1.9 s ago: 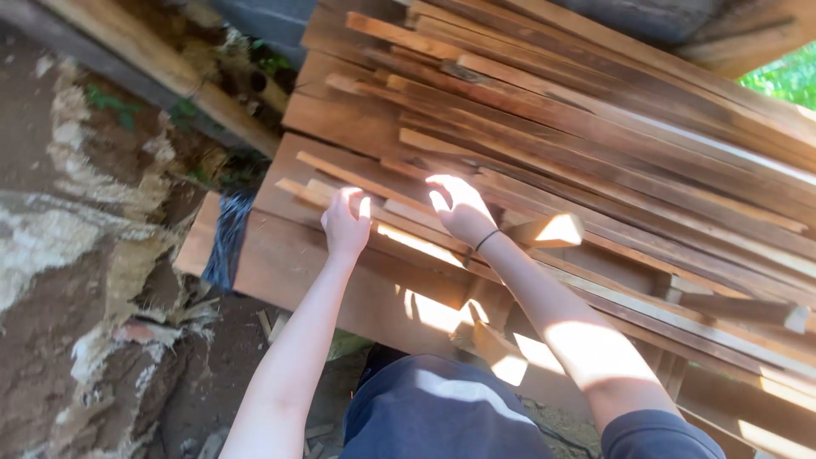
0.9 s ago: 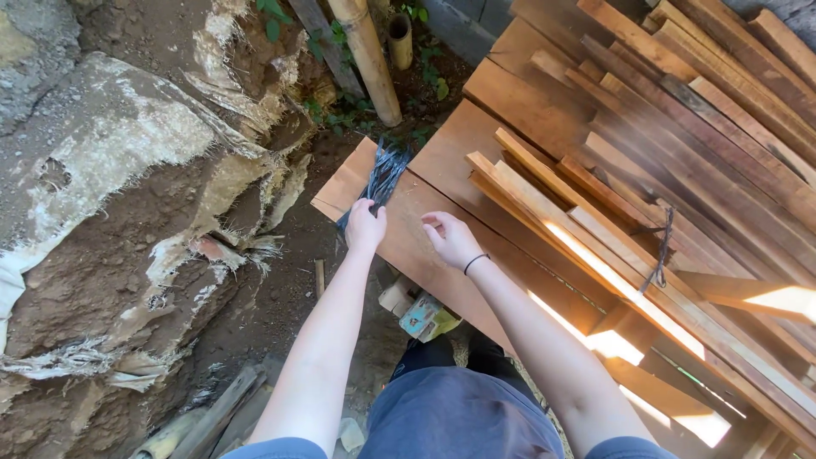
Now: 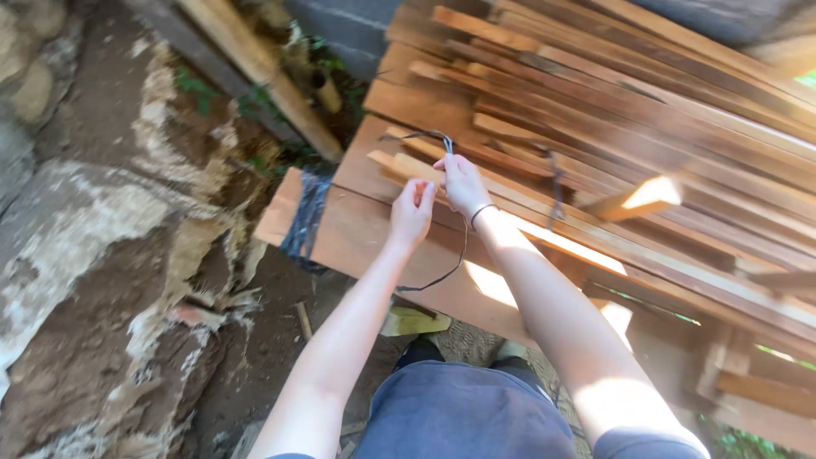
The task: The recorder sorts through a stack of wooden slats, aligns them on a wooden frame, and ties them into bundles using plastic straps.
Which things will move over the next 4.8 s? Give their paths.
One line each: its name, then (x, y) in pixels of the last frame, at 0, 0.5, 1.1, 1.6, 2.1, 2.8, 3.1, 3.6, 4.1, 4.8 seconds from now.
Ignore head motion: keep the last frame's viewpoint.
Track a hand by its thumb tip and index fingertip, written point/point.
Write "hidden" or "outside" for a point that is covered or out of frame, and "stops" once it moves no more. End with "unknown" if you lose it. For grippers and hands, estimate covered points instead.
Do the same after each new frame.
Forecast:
black plastic strap: (456, 185) (698, 279) (737, 325) (646, 341) (666, 337) hidden hidden hidden (684, 341) (696, 334)
left hand: (434, 187)/(434, 188) (730, 238)/(699, 202) (739, 309)/(728, 311) (706, 308)/(684, 317) (693, 282)/(673, 281) (713, 299)/(669, 292) (721, 300)/(676, 294) (671, 282)/(651, 280) (711, 270)/(707, 279) (697, 267)/(696, 264)
right hand: (450, 154)/(437, 166) (697, 268)/(679, 263) (757, 331)/(738, 327) (635, 373)/(637, 376) (664, 336)/(650, 340) (641, 333)/(628, 335) (641, 332)/(633, 332) (645, 334)/(626, 341) (681, 350)/(665, 351) (719, 360)/(714, 349)

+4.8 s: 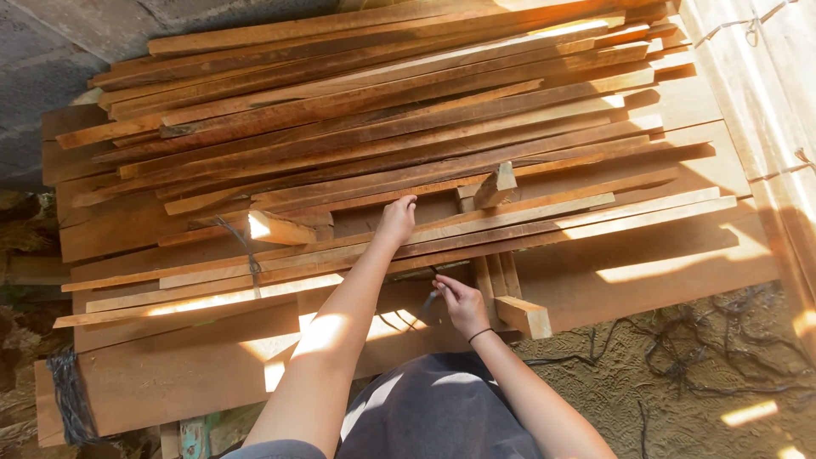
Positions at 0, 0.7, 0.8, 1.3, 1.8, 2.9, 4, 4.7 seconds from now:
black plastic strap: (431, 268) (425, 212) (420, 212) (418, 212) (416, 215) (418, 227) (427, 239) (433, 238)
left hand: (411, 205)/(416, 199) (416, 212)/(420, 221) (419, 217)/(424, 225) (420, 202)/(425, 211) (417, 197)/(386, 192) (422, 218)/(423, 216) (418, 202)/(424, 215) (435, 230)/(438, 236)
right hand: (441, 287)/(435, 278) (414, 180)/(410, 188) (410, 182)/(407, 186) (422, 223)/(421, 220) (423, 218)/(417, 225) (425, 234)/(424, 228) (427, 252)/(430, 260) (434, 241)/(430, 259)

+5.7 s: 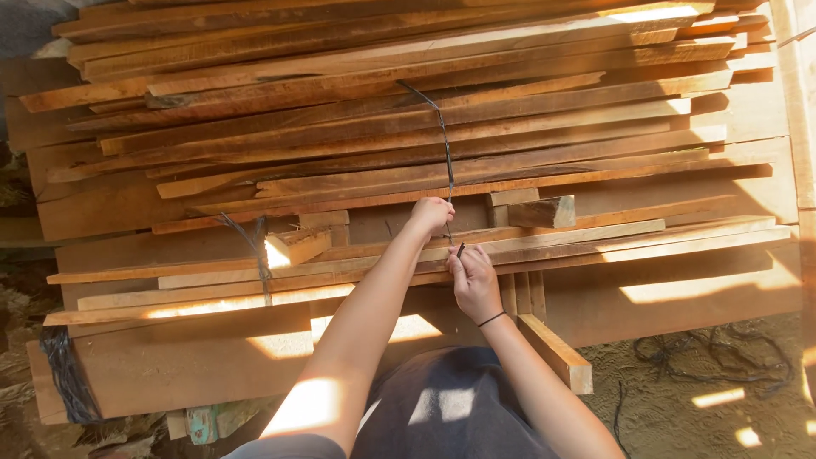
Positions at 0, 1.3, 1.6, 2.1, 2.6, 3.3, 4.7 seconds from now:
bundle of wooden slats: (431, 263) (431, 263) (431, 263) (431, 263) (431, 263) (431, 263) (421, 296)
black plastic strap: (451, 237) (451, 230) (452, 232) (450, 228) (448, 229) (452, 237) (451, 293)
left hand: (451, 206)/(455, 211) (434, 230)/(436, 228) (446, 230)/(445, 225) (445, 227)/(446, 225) (441, 227)/(441, 224) (430, 216)/(428, 215) (397, 269)/(387, 261)
right hand: (451, 257)/(450, 273) (450, 225)/(448, 228) (450, 224)/(448, 227) (455, 232)/(449, 227) (451, 236)/(455, 214) (461, 254)/(457, 249) (441, 267)/(450, 252)

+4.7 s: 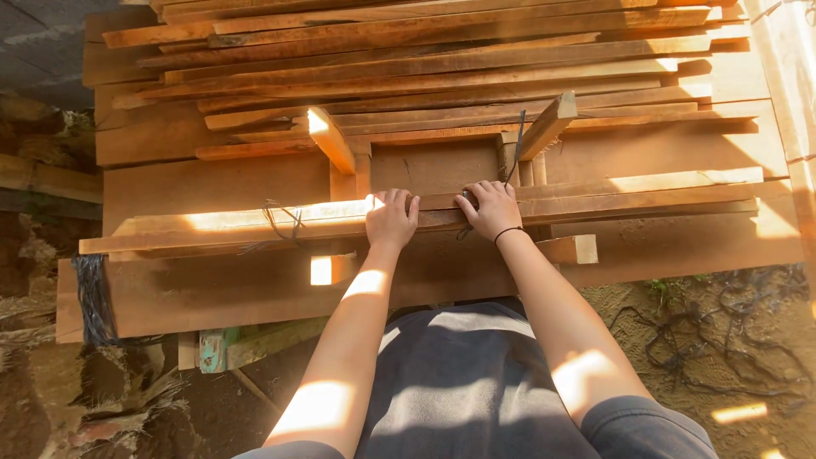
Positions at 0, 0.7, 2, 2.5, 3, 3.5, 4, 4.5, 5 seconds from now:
bundle of wooden slats: (440, 213) (447, 217) (447, 184) (441, 186) (442, 185) (444, 192) (446, 212) (445, 216) (441, 221)
black plastic strap: (467, 228) (483, 220) hidden hidden (483, 198) (476, 199) (477, 205) (479, 211) (480, 217)
left hand: (416, 200)/(407, 198) (398, 232)/(413, 254) (376, 174)/(394, 184) (384, 153)/(399, 187) (382, 160)/(399, 195) (382, 175)/(397, 203) (393, 192)/(394, 226) (392, 200)/(400, 229) (390, 202)/(400, 234)
right hand: (458, 200)/(467, 189) (433, 190)/(459, 194) (441, 207)/(442, 157) (438, 211)/(439, 152) (420, 150)/(449, 165) (437, 160)/(455, 171) (442, 194)/(460, 190) (426, 190)/(452, 206) (411, 191)/(444, 202)

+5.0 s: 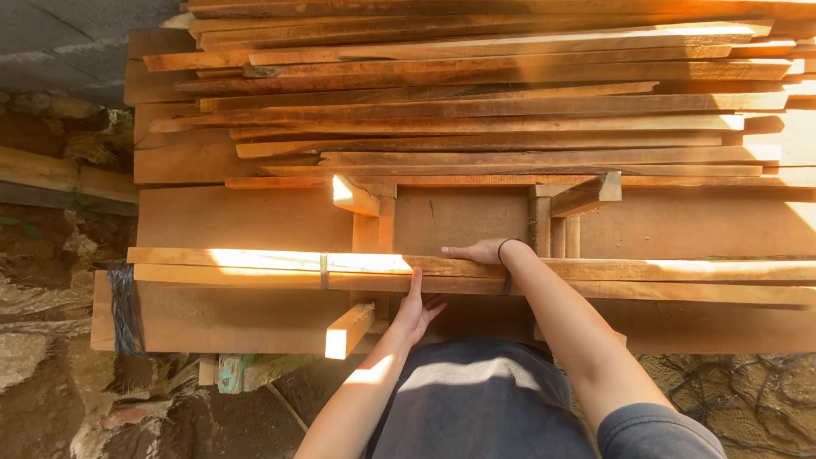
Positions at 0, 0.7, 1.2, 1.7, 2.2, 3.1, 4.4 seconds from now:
bundle of wooden slats: (465, 275) (466, 255) (468, 231) (464, 230) (464, 238) (458, 238) (480, 272)
black plastic strap: (507, 282) (528, 230) (530, 205) (523, 203) (522, 214) (491, 229) (528, 272)
left hand: (417, 261)/(422, 284) (406, 248)/(431, 254) (405, 228)/(429, 226) (403, 224)/(426, 223) (416, 220)/(418, 241) (377, 261)/(397, 250) (344, 273)/(388, 266)
right hand: (439, 252)/(470, 256) (460, 286)/(468, 227) (473, 259)/(473, 204) (468, 259)/(467, 202) (463, 267)/(466, 209) (486, 201)/(505, 221) (503, 252)/(534, 245)

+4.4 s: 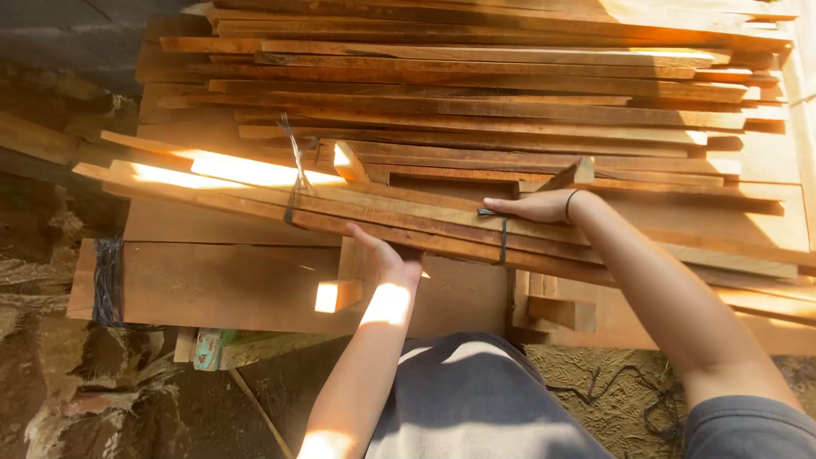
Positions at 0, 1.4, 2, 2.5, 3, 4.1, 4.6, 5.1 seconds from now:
bundle of wooden slats: (459, 229) (750, 305) (768, 300) outside outside (812, 240) outside outside
black plastic strap: (502, 229) (789, 372) (770, 357) outside outside (791, 274) outside outside
left hand: (333, 210)/(376, 229) (681, 192)/(670, 201) (797, 194)/(750, 221) outside outside outside/(790, 134) outside/(815, 136) outside
right hand: (479, 206)/(511, 216) outside/(789, 333) outside/(752, 357) outside outside (755, 301)/outside (781, 300)/outside (787, 305)/outside

